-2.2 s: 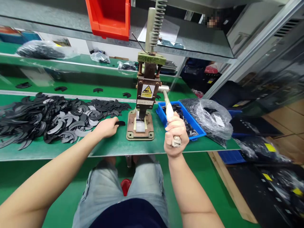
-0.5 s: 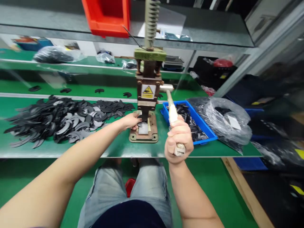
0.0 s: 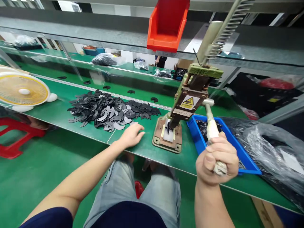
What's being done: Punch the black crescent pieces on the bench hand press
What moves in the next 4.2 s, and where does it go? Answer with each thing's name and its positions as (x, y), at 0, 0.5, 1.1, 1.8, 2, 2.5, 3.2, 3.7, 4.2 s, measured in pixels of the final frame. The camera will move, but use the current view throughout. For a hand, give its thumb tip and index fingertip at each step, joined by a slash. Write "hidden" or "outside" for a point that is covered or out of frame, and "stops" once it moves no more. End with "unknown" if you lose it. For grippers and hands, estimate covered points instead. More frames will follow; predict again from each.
press lever with taped handle: (212, 130) (211, 130) (212, 131) (212, 131) (212, 131) (212, 131) (212, 131) (212, 131) (257, 109)
black crescent piece: hidden (135, 139) (143, 134) (161, 125) (163, 126) stops
left hand: (143, 132)/(144, 131) (134, 145)/(136, 140) (148, 135)/(143, 137) (165, 124)/(160, 125) (165, 125)/(161, 125) (166, 127)/(162, 127) stops
right hand: (207, 153)/(210, 157) (207, 154)/(209, 157) (209, 153)/(209, 158) (209, 153)/(210, 159) (209, 154)/(210, 159) (210, 154)/(210, 158) (210, 156)/(210, 159) (214, 156)/(211, 158) (278, 119)/(235, 108)

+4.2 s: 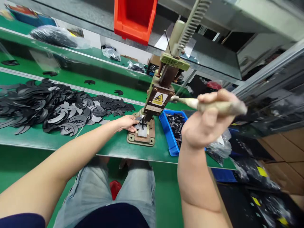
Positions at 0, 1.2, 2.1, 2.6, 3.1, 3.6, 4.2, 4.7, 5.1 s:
press lever with taped handle: (207, 105) (209, 96) stops
black crescent piece: (143, 123) (123, 155) (124, 161) (131, 165) (160, 134) hidden hidden hidden hidden
black crescent piece: (138, 122) (120, 153) (122, 161) (128, 164) (159, 133) hidden hidden hidden hidden
thin black plastic strip: hidden hidden hidden hidden hidden hidden hidden (179, 148) (130, 189)
left hand: (143, 122)/(137, 123) (126, 151)/(117, 152) (126, 152)/(116, 161) (130, 157)/(130, 157) (127, 143)/(123, 146) (128, 145)/(124, 149) (129, 146)/(125, 149) (130, 151)/(129, 147) (135, 172)/(139, 166)
right hand: (218, 113)/(194, 104) (127, 156)/(126, 154) (128, 162)/(126, 161) (134, 166)/(132, 164) (166, 131)/(162, 130) (180, 104)/(181, 104) (173, 135)/(176, 132) (177, 140)/(171, 138) (141, 165)/(134, 165)

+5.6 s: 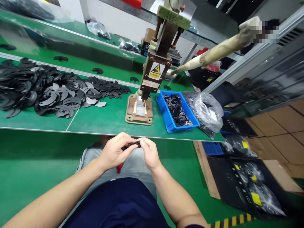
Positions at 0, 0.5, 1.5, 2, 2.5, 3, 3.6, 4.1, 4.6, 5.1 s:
press lever with taped handle: (209, 58) (209, 58) (191, 89) (177, 94) (177, 93) (176, 95) (177, 95) (177, 96) (178, 94) (176, 92)
thin black plastic strip: (133, 144) (139, 140) (143, 105) stops
black crescent piece: hidden hidden hidden hidden (119, 115) (121, 116) (137, 102) (139, 102) (140, 102) (142, 103)
left hand: (134, 146)/(137, 142) (137, 142)/(135, 140) (139, 105)/(141, 106) (110, 102)/(113, 97) (114, 111)/(121, 111) (125, 117)/(121, 117) (141, 103)/(136, 102) (143, 104)/(141, 102) unknown
right hand: (140, 140)/(134, 142) (138, 139)/(135, 137) (190, 95)/(189, 103) (174, 111)/(173, 117) (174, 111)/(173, 117) (174, 111)/(173, 117) (175, 112)/(173, 118) (176, 112)/(173, 118) (174, 111)/(174, 116) (174, 109)/(174, 115)

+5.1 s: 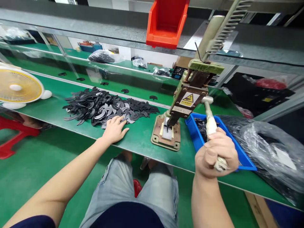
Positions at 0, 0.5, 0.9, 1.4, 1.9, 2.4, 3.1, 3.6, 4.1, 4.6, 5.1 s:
press lever with taped handle: (211, 125) (212, 128) (213, 128) (213, 128) (213, 127) (213, 128) (213, 126) (262, 93) (259, 94) stops
thin black plastic strip: (168, 127) (168, 127) (168, 127) (168, 127) (168, 127) (168, 127) (168, 127) (166, 127) (158, 148) (154, 153) (156, 158)
black crescent piece: (168, 125) (168, 125) (168, 125) (168, 125) (168, 125) (168, 125) (168, 125) (165, 127) (160, 150) (156, 153) (157, 157)
black crescent piece: hidden (136, 131) (150, 128) (163, 127) (163, 123) (164, 122) (163, 123) (160, 126) (152, 144) (150, 149) (153, 158)
left hand: (128, 129)/(128, 123) (137, 136)/(136, 127) (151, 134)/(145, 131) (164, 129)/(157, 133) (165, 125)/(161, 125) (167, 126)/(161, 126) (165, 126)/(161, 126) (164, 126)/(157, 128) (157, 147)/(149, 149) (155, 147)/(148, 147) (157, 150)/(150, 152)
right hand: (209, 147)/(208, 153) (209, 147)/(208, 154) (210, 149)/(208, 155) (211, 149)/(208, 155) (210, 150)/(207, 154) (211, 151)/(209, 154) (214, 149)/(210, 155) (268, 117)/(272, 97) (155, 149)/(157, 149) (158, 155)/(157, 154) (158, 160)/(156, 159)

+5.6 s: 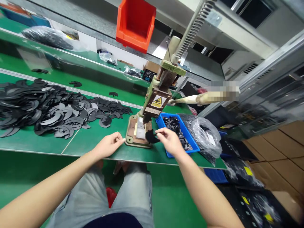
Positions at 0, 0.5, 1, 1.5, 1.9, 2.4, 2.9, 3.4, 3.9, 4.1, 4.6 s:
press lever with taped handle: (202, 99) (202, 99) (202, 99) (202, 99) (202, 99) (202, 99) (202, 99) (202, 99) (189, 118) (177, 125) (176, 125)
thin black plastic strip: hidden hidden hidden hidden (186, 135) (161, 177) (151, 176) (142, 135) (147, 128) stops
left hand: (126, 140)/(121, 144) (125, 144)/(121, 148) (124, 146)/(120, 149) (125, 147)/(120, 149) (125, 146)/(119, 149) (143, 170)/(145, 159) (137, 176)/(142, 172) (131, 131)/(132, 130) (136, 127)/(140, 127) (136, 127)/(140, 127) (110, 122)/(104, 118)

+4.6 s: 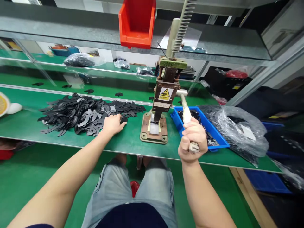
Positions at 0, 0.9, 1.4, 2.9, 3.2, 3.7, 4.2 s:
black crescent piece: hidden (134, 135) hidden (154, 121) stops
black crescent piece: hidden hidden hidden hidden (125, 119) (136, 118) (139, 124)
left hand: (125, 122)/(120, 118) (136, 137)/(134, 133) unknown

